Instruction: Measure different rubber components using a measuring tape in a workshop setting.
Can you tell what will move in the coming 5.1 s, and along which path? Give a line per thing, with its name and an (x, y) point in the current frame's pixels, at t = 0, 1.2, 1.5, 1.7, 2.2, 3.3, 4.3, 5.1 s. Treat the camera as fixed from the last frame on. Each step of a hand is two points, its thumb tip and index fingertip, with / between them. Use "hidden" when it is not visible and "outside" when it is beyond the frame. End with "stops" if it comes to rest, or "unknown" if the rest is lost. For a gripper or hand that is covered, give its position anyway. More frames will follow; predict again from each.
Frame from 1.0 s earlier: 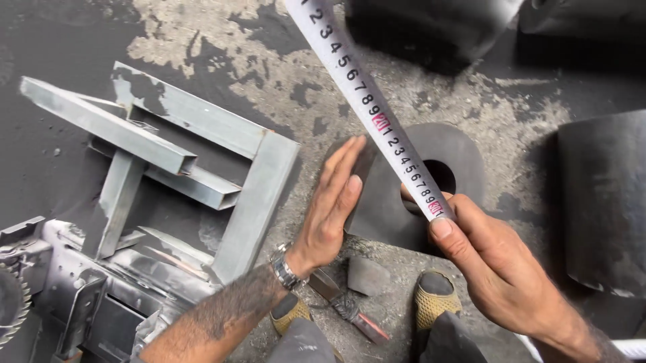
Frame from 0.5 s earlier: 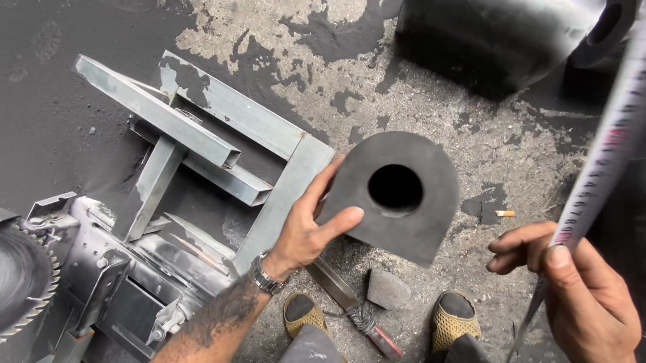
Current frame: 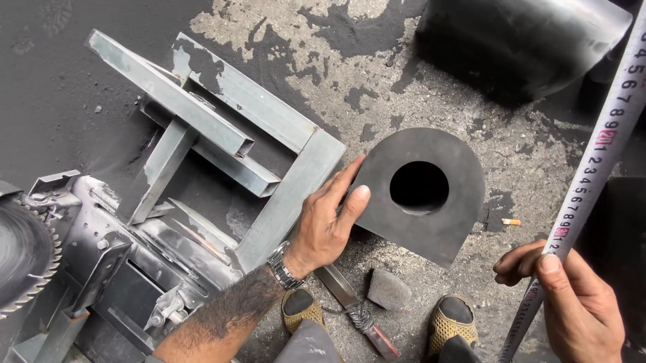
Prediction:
black D-shaped rubber block with bore: (416, 197) (406, 195) (406, 195) (406, 195) (406, 195) (334, 159) (325, 156) (422, 224)
white measuring tape: (585, 187) (587, 189) (586, 191) (577, 187) (543, 183) (516, 191) (509, 214) (509, 214)
left hand: (364, 193)/(359, 157) (433, 306)/(440, 247) (372, 272)/(373, 240) (361, 243)/(358, 205) (394, 258)/(393, 200) (275, 207)/(265, 165) (271, 204)/(265, 160) (356, 234)/(350, 208)
right hand: (549, 258)/(523, 265) (542, 270)/(517, 277) (541, 271)/(516, 278) (539, 269)/(515, 276) (518, 264)/(494, 267) (501, 237)/(489, 240) (406, 182)/(394, 185) (505, 251)/(489, 243)

